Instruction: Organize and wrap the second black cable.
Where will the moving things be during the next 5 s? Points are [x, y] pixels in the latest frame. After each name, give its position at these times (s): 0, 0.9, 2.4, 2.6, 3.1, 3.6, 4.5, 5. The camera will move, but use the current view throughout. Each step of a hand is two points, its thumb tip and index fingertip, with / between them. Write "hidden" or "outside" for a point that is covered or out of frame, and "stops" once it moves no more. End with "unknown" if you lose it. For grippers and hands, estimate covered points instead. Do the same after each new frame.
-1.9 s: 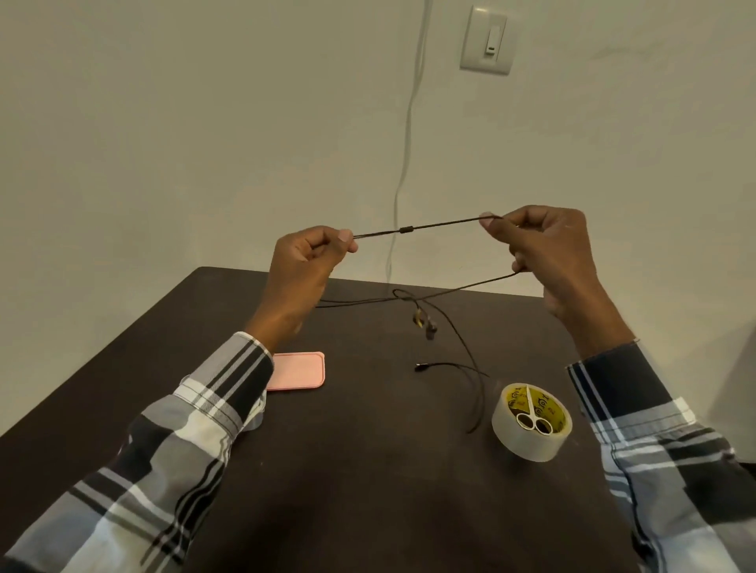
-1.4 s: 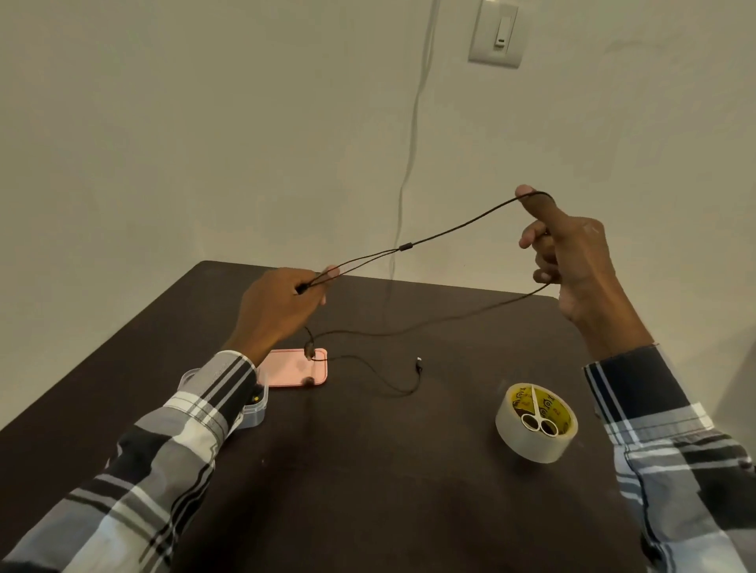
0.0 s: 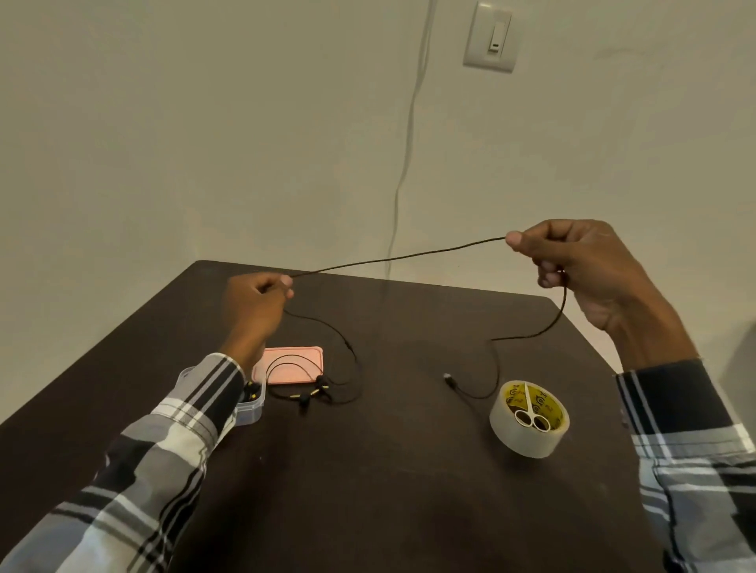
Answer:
black wired earphones: [378, 261] [369, 260] [421, 290] [426, 312] [393, 257] [415, 280] [409, 286] [409, 270]
left hand: [286, 278]/[295, 277] [293, 264]/[299, 258] [415, 267]/[410, 274] [425, 262]/[419, 273] [332, 255]/[331, 263] [416, 272]/[409, 284] [388, 264]/[384, 276] [396, 272]/[389, 284]
right hand: [510, 237]/[516, 251] [483, 269]/[479, 287] [433, 299]/[426, 281] [415, 280]/[410, 268] [478, 258]/[470, 260] [415, 291]/[412, 276] [460, 301]/[459, 274] [420, 272]/[418, 268]

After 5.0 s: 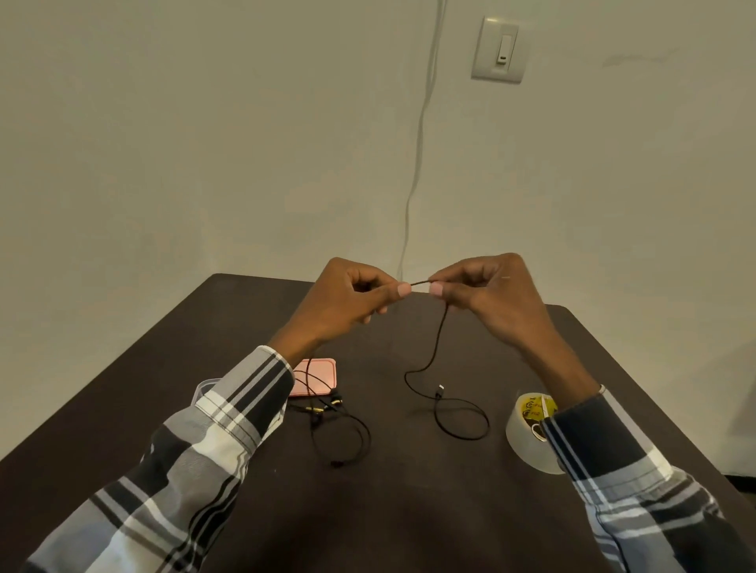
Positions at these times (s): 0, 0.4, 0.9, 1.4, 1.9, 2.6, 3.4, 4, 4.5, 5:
black wired earphones: [421, 282] [410, 286] [429, 311] [417, 289] [413, 286] [417, 259] [413, 282] [452, 261] [373, 345] [378, 340]
left hand: [407, 285]/[401, 296] [362, 277]/[362, 288] [412, 291]/[409, 301] [409, 285]/[406, 299] [376, 278]/[375, 289] [394, 274]/[400, 282] [401, 276]/[406, 288] [377, 282]/[383, 305] [379, 271]/[394, 289] [384, 258]/[393, 293]
right hand: [432, 285]/[430, 281] [470, 297]/[468, 282] [411, 295]/[409, 288] [417, 293]/[414, 287] [445, 338]/[442, 298] [446, 245]/[443, 247] [406, 284]/[399, 281] [492, 252]/[485, 254] [406, 297]/[387, 283] [387, 311]/[364, 304]

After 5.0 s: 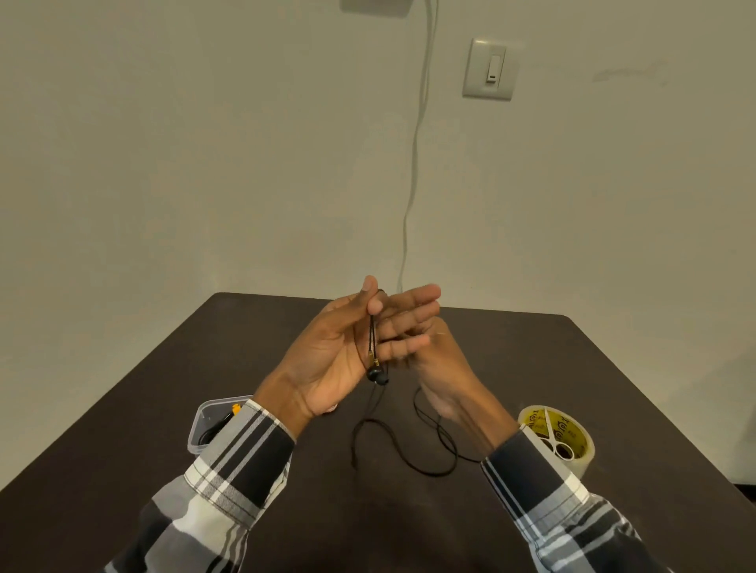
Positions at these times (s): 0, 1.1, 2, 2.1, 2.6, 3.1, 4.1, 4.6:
black wired earphones: [376, 360] [367, 363] [349, 345] [346, 348] [362, 350] [378, 360] [356, 348] [371, 355]
left hand: [378, 280]/[387, 315] [364, 309]/[367, 334] [292, 282]/[286, 298] [293, 279]/[290, 295] [341, 284]/[339, 307] [390, 326]/[405, 352] [371, 305]/[383, 318] [389, 335]/[396, 357]
right hand: [385, 330]/[362, 324] [390, 369]/[393, 378] [399, 362]/[396, 370] [395, 370]/[392, 375] [413, 352]/[412, 360] [408, 291]/[404, 296] [382, 379]/[388, 402] [408, 306]/[404, 324]

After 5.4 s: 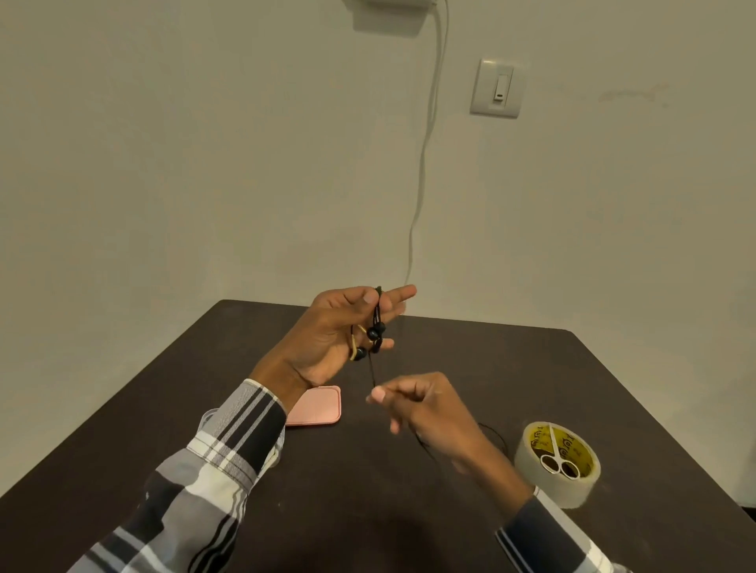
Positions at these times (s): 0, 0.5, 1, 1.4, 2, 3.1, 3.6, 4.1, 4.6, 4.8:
black wired earphones: [373, 333] [374, 347] [386, 369] [378, 327] [371, 361] [365, 342] [394, 401] [407, 399] [414, 393] [417, 394]
left hand: [384, 294]/[391, 313] [389, 325]/[402, 337] [405, 333]/[406, 363] [385, 277]/[399, 301] [387, 339]/[399, 355] [371, 300]/[385, 324] [417, 366]/[415, 398] [417, 360]/[408, 382] [411, 341]/[401, 366] [418, 341]/[407, 369]
right hand: [375, 386]/[368, 401] [406, 348]/[404, 361] [414, 304]/[418, 312] [383, 372]/[381, 382] [409, 353]/[408, 364] [387, 417]/[388, 437] [430, 350]/[419, 357] [419, 354]/[410, 352] [438, 355]/[406, 369] [423, 384]/[413, 370]

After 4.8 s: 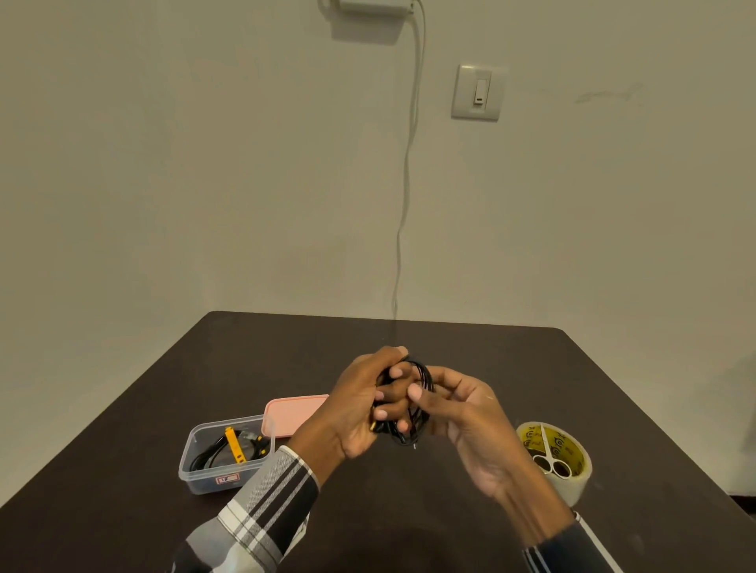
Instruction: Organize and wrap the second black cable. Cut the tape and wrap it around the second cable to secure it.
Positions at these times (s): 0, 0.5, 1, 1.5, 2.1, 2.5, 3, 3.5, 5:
black wired earphones: [406, 402] [417, 409] [413, 394] [405, 384] [412, 386] [412, 407] [400, 428] [395, 471] [416, 487]
left hand: [405, 347]/[395, 376] [413, 357]/[410, 390] [392, 347]/[395, 380] [382, 337]/[390, 370] [390, 358]/[409, 382] [389, 379]/[397, 408] [388, 403]/[376, 433] [383, 454]/[373, 446] [474, 430]/[477, 424]
right hand: [411, 391]/[402, 377] [410, 403]/[409, 364] [444, 384]/[420, 364] [435, 380]/[405, 382] [437, 379]/[424, 369] [431, 398]/[416, 389] [423, 416]/[411, 412] [420, 450]/[419, 456] [551, 416]/[548, 421]

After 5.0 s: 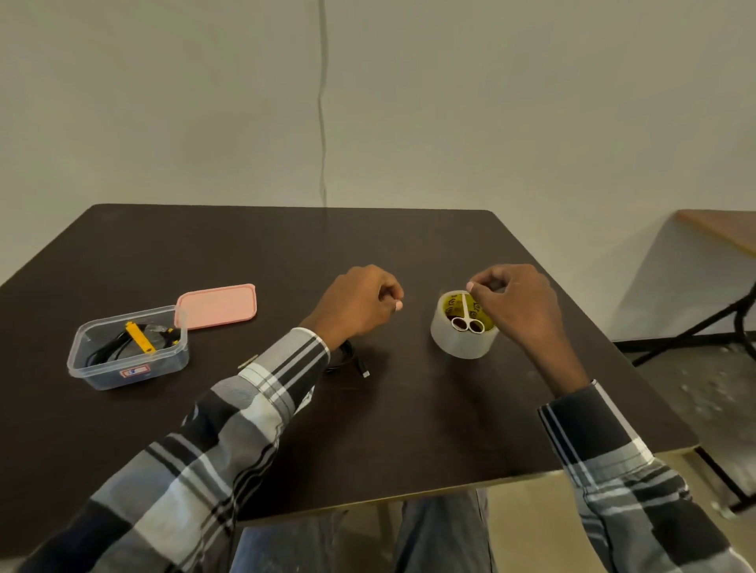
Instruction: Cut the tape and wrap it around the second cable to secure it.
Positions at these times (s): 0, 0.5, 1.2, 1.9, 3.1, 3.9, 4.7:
roll of clear tape: [464, 324] [464, 324] [461, 323] [427, 303] [344, 281] [354, 275] [343, 295]
small metal scissors: [467, 319] [467, 306] [460, 301] [436, 299] [370, 272] [391, 283] [394, 272]
left hand: [398, 301]/[401, 295] [421, 319]/[439, 278] [432, 301]/[442, 299] [397, 275]/[413, 275] [329, 224]/[334, 222] [351, 220]/[351, 221] [359, 230]/[353, 231]
right hand: [470, 280]/[467, 285] [453, 311]/[471, 299] [450, 322]/[461, 308] [422, 321]/[428, 305] [348, 286]/[356, 294] [360, 297]/[369, 294] [383, 295]/[402, 277]

